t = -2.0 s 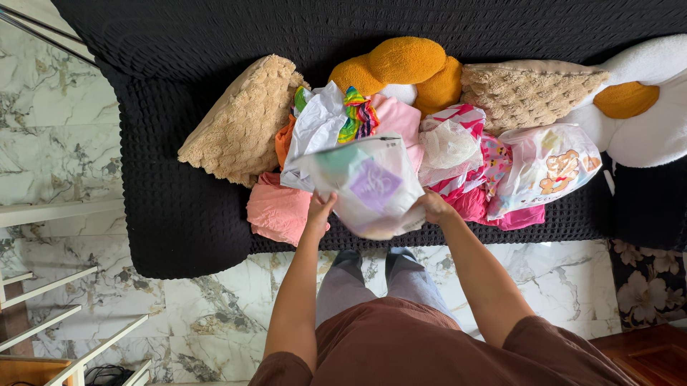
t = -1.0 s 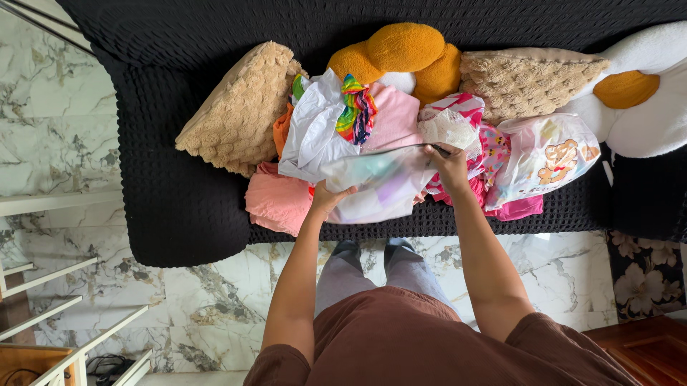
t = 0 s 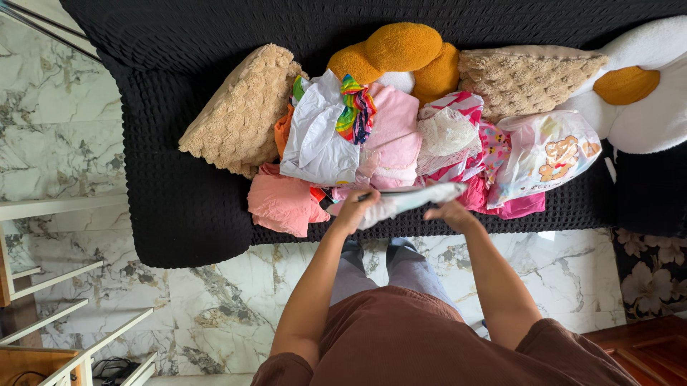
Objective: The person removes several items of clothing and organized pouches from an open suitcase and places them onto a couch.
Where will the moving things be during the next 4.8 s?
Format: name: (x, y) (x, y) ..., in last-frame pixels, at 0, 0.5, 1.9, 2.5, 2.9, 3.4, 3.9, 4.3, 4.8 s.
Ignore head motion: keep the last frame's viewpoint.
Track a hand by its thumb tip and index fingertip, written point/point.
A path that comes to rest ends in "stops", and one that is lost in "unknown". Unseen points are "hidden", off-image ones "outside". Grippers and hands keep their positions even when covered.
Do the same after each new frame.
translucent zip pouch of clothes: (404, 200) (432, 192) (541, 139) stops
pink unicorn blanket: (391, 133) (391, 133) (391, 133) (391, 133) (431, 88) (502, 129) (500, 140) (498, 138) (446, 166)
left hand: (379, 196)/(382, 200) (383, 178)/(380, 161) (428, 223)/(416, 220) (358, 217)/(354, 199) (391, 165)/(360, 123) (417, 104)/(422, 91) (495, 161)/(499, 125) (354, 135)/(357, 126) (439, 137)/(426, 130)
right hand: (422, 216)/(428, 181) (427, 210)/(426, 197) (407, 195)/(399, 192) (399, 138)/(397, 139) (535, 49)/(508, 33) (651, 103)/(681, 48) (593, 106)/(595, 112) outside (477, 181)/(489, 112)

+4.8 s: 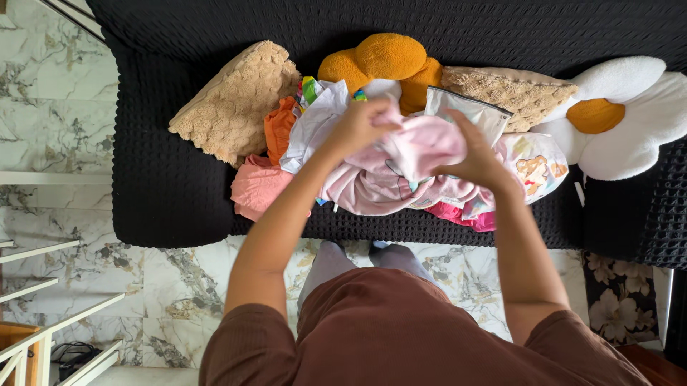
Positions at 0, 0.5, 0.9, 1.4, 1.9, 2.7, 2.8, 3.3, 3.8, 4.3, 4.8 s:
pink unicorn blanket: (408, 159) (419, 163) (435, 163) (464, 166) (434, 160) (415, 177) (414, 178) (408, 172) (413, 170) (423, 187) (424, 224)
left hand: (400, 128)/(389, 122) (386, 181)/(382, 175) (409, 188)/(399, 177) (377, 202)/(370, 190) (395, 216)/(392, 192) (339, 207)/(340, 204) (340, 199)/(343, 200) (389, 187)/(386, 185) (397, 184)/(400, 184) (383, 221)/(382, 220) (301, 204)/(294, 204)
right hand: (434, 175)/(449, 113) (475, 143)/(477, 135) (483, 174)/(495, 140) (625, 125)/(638, 114) (422, 198)/(421, 183) (496, 159)/(503, 149) (487, 156)/(500, 142) (437, 168)/(430, 170) (403, 214)/(412, 193) (450, 253)/(439, 246) (597, 264)/(589, 264)

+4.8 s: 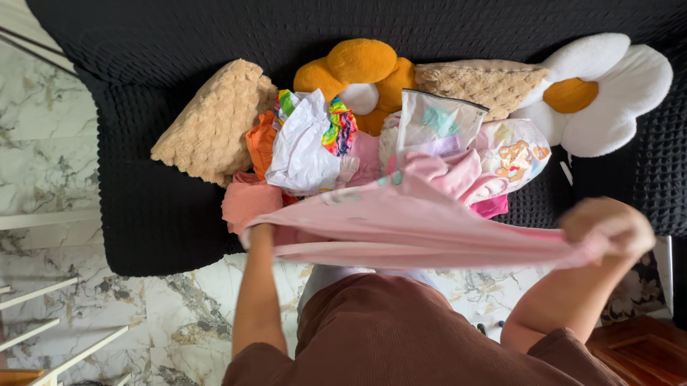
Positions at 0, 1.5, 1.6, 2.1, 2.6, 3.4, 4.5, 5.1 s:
pink unicorn blanket: (413, 220) (418, 184) (418, 187) (410, 180) (392, 186) (382, 202) (460, 224) (404, 229)
left hand: (290, 214)/(283, 215) (276, 230)/(274, 227) (278, 234)/(275, 230) (256, 214)/(261, 206) (234, 194)/(224, 195) (372, 210)/(367, 196) (303, 282)/(297, 261) (157, 268)/(170, 244)
right hand: (584, 240)/(576, 242) (626, 123)/(622, 120) (619, 128)/(615, 124) (607, 121)/(611, 116) (587, 116)/(588, 107) (397, 222)/(395, 192) (635, 192)/(631, 187) (631, 198)/(630, 191)

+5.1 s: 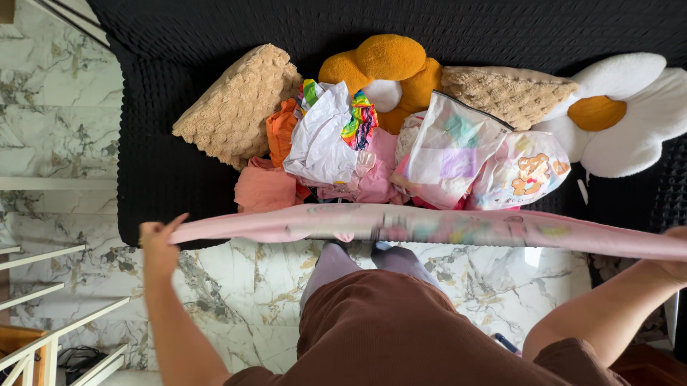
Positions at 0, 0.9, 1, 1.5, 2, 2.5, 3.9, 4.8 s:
pink unicorn blanket: (419, 227) (405, 206) (402, 204) (379, 202) (369, 208) (367, 212) (421, 285) (395, 178)
left hand: (171, 241)/(185, 218) (394, 187)/(392, 184) (379, 175)/(379, 174) (362, 170)/(361, 173) (343, 191)/(341, 186) (363, 192)/(354, 172) (229, 352)/(283, 347) (296, 153)/(283, 136)
right hand: (654, 220)/(654, 212) (411, 192)/(396, 190) (410, 185)/(398, 180) (396, 196)/(383, 194) (398, 190)/(382, 187) (380, 204)/(367, 204) (608, 264)/(607, 271) (531, 136)/(539, 128)

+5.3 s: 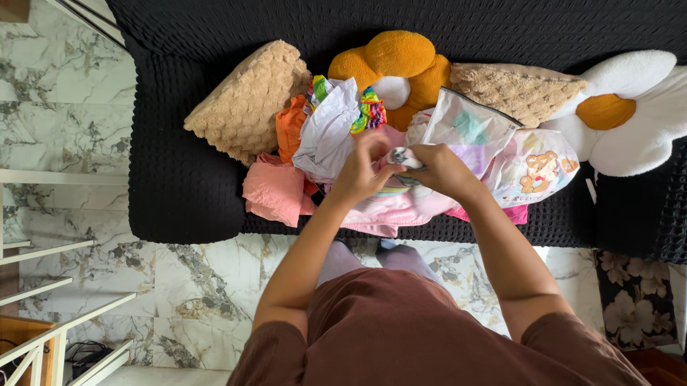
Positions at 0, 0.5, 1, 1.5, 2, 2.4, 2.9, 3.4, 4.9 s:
pink unicorn blanket: (399, 200) (490, 179) (387, 145) (377, 156) (364, 167) (421, 193) (426, 180) (335, 187) (307, 168)
left hand: (401, 169)/(389, 141) (350, 210)/(369, 201) (360, 149)/(326, 119) (368, 171)/(335, 133) (347, 160)/(317, 143) (359, 261)/(363, 208) (351, 208)/(329, 200) (404, 193)/(412, 179) (299, 169)/(291, 153)
right hand: (405, 175)/(406, 158) (619, 98)/(620, 95) (492, 157)/(505, 149) (434, 170)/(427, 164) (405, 189)/(402, 173) (458, 185)/(451, 160) (528, 164)/(512, 146) (420, 202)/(410, 150) (352, 196)/(332, 199)

